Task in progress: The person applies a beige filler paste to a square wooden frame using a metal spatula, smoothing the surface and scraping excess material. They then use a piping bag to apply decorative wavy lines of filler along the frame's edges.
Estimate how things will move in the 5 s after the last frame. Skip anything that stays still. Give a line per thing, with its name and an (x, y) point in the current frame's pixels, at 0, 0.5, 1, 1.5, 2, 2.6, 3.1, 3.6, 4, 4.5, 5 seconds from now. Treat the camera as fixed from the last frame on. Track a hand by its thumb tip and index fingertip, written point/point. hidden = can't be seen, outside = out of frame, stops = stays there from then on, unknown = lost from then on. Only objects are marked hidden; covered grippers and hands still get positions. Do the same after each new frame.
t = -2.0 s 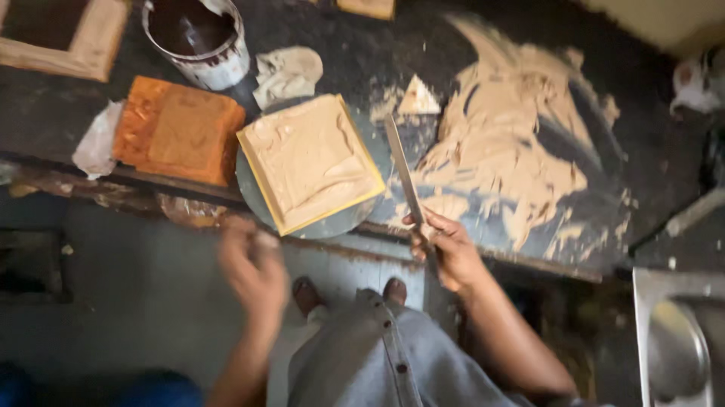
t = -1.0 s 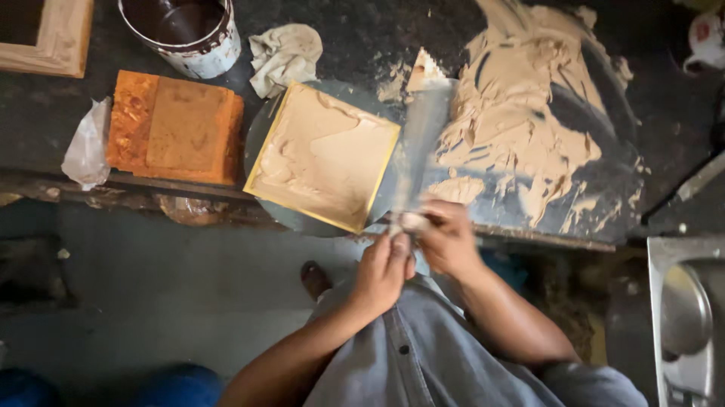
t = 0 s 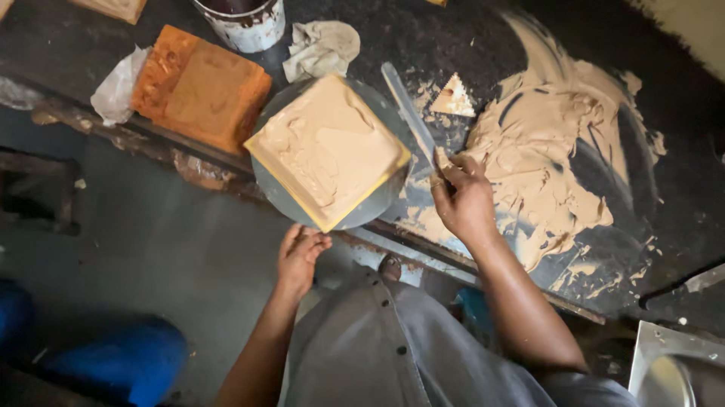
long metal spatula: (417, 127) (351, 148) (443, 176) (453, 212) (423, 139) (353, 180) (329, 193) (306, 206) (402, 177) (451, 129) (396, 159)
square beige-coated cake on yellow board: (328, 150) (318, 148) (324, 155) (324, 155) (331, 146) (344, 162) (259, 165) (259, 165) (259, 165) (312, 134) (306, 145)
round gray turntable: (330, 155) (318, 152) (327, 161) (327, 161) (327, 154) (338, 169) (314, 170) (289, 171) (269, 172) (305, 141) (304, 148)
left hand: (311, 235)/(312, 228) (280, 227)/(284, 221) (396, 253)/(396, 257) (412, 245)/(407, 248) (309, 223)/(316, 226) (302, 228)/(305, 226) (288, 247)/(294, 233) (310, 267)/(309, 256) (384, 225)/(398, 229) (324, 205)/(329, 205) (268, 200)/(271, 196)
right hand: (436, 182)/(442, 177) (368, 197)/(371, 188) (420, 224)/(416, 219) (474, 231)/(483, 206) (433, 185)/(442, 180) (384, 217)/(383, 212) (261, 221)/(251, 207) unknown

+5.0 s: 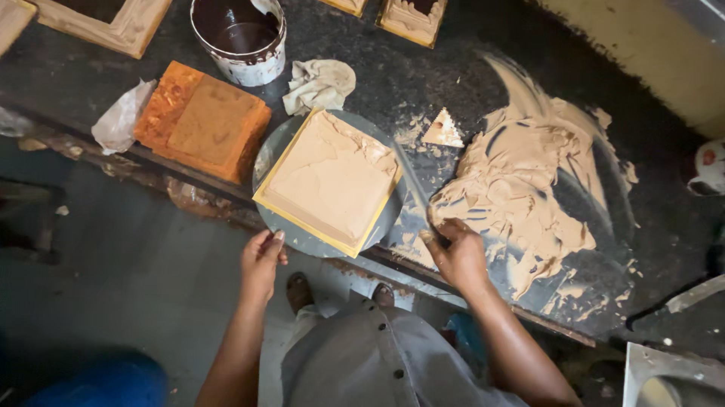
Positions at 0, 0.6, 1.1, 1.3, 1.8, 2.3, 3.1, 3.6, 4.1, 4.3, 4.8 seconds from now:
long metal spatula: (417, 194) (452, 194) (492, 199) (487, 193) (427, 155) (382, 155) (550, 247) (459, 189) (403, 183) (372, 199) (416, 189)
square beige-coated cake on yellow board: (330, 181) (383, 191) (383, 191) (383, 191) (346, 169) (333, 176) (347, 176) (347, 176) (332, 177) (336, 184) (329, 169)
round gray turntable: (330, 184) (385, 197) (385, 197) (385, 197) (342, 172) (331, 176) (346, 180) (346, 180) (333, 179) (337, 186) (328, 173)
left hand: (282, 237)/(284, 233) (433, 268)/(431, 266) (446, 247)/(442, 239) (455, 251)/(448, 232) (312, 236)/(300, 229) (303, 242)/(292, 236) (462, 278)/(455, 273) (432, 268)/(422, 246) (301, 252)/(299, 242) (306, 260)/(304, 251) (405, 253)/(412, 252)
right hand: (423, 238)/(433, 235) (442, 237)/(437, 233) (548, 235)/(553, 208) (457, 235)/(456, 204) (439, 192)/(450, 185) (402, 196)/(408, 190) (606, 195)/(616, 180) (435, 239)/(438, 212) (415, 228)/(424, 229) (393, 239)/(398, 234) (418, 232)/(413, 233)

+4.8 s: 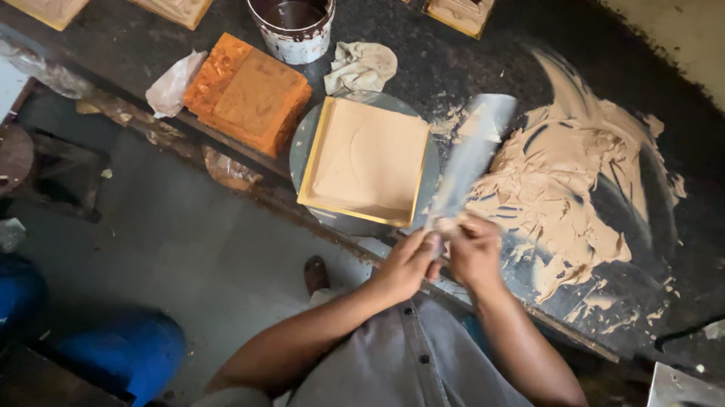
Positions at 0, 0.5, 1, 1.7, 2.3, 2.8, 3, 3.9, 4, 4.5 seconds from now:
long metal spatula: (455, 183) (483, 195) (470, 150) (423, 141) (447, 176) (495, 226) (478, 197) (442, 162) (436, 161) (404, 162)
left hand: (437, 247)/(443, 247) (432, 239)/(432, 231) (319, 181)/(301, 161) (322, 210)/(305, 193) (417, 249)/(419, 238) (429, 258)/(430, 251) (429, 248)/(425, 242) (294, 205)/(298, 206) (303, 205)/(301, 205) (321, 226)/(317, 226)
right hand: (452, 227)/(446, 228) (553, 232)/(558, 219) (467, 199)/(474, 193) (433, 185)/(440, 179) (441, 208)/(439, 198) (610, 236)/(618, 228) (481, 240)/(489, 226) (449, 207)/(455, 192) (444, 206)/(449, 193) (417, 207)/(421, 199)

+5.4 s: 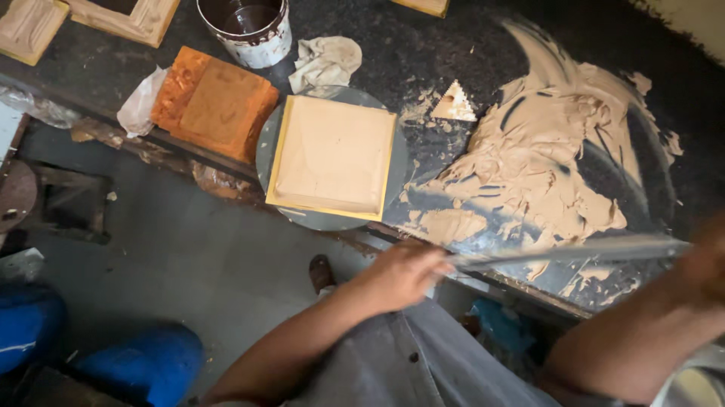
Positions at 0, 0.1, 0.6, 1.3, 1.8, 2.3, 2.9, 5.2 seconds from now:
long metal spatula: (555, 253) (480, 201) (435, 137) (377, 150) (410, 169) (495, 233) (536, 280) (450, 218)
square beige-coated cake on yellow board: (333, 155) (333, 155) (333, 155) (344, 160) (352, 165) stops
round gray turntable: (332, 158) (332, 158) (332, 158) (343, 162) (349, 167) stops
crumpled off-white rag: (325, 63) (325, 63) (325, 63) (325, 63) (325, 63) (325, 63) (325, 63) outside
left hand: (443, 266)/(438, 262) (423, 251)/(422, 245) (319, 212)/(294, 197) (309, 225)/(275, 202) (396, 248)/(400, 246) (427, 263)/(424, 256) (444, 303)/(451, 265) (306, 20)/(315, 4)
right hand: (622, 194)/(629, 189) (576, 205)/(583, 198) (444, 191)/(451, 186) (401, 193)/(406, 194) (409, 225)/(403, 221) (585, 261)/(597, 248) (493, 295)/(506, 280) (432, 284)/(477, 284)

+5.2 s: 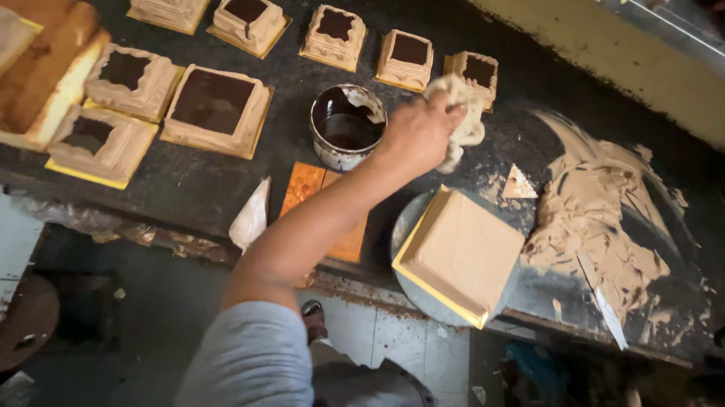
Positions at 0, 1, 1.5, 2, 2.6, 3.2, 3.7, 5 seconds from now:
crumpled off-white rag: (459, 115) (116, 321) (292, 202) (399, 208) stops
white piping bag: (250, 217) (250, 217) (250, 217) (223, 209) (112, 253) (382, 364) (516, 378) (489, 341)
left hand: (446, 130)/(452, 115) (109, 329)/(118, 301) (190, 287)/(190, 256) (219, 235)/(217, 203) (126, 279)/(139, 235) (365, 361)/(391, 316) (503, 375)/(508, 296) (507, 372)/(495, 309)
right hand: (596, 380)/(645, 376) (104, 369)/(102, 334) (285, 195)/(299, 197) (306, 177)/(315, 162) (81, 266)/(108, 200) (383, 350)/(402, 318) (584, 390)/outside (567, 368)/(554, 385)

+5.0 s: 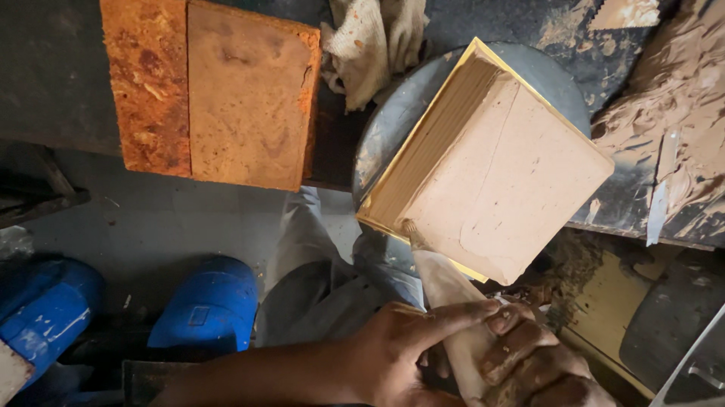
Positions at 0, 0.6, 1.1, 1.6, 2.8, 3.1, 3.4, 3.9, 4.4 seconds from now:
square beige-coated cake on yellow board: (489, 167) (489, 167) (489, 167) (473, 167) (478, 160) (478, 160) (478, 160) (483, 158) (488, 162)
white piping bag: (459, 311) (515, 335) (621, 368) (563, 354) (493, 332) (532, 339) (593, 351) (523, 340) (466, 322)
left hand: outside/(476, 305) outside/(524, 332) (495, 399)/(503, 349) (360, 222)/(358, 217) outside/(501, 339) outside/(533, 351) (423, 287)/(422, 287) (357, 208)/(359, 208) outside/(470, 315)
right hand: outside outside outside outside (551, 406)/outside outside outside outside outside

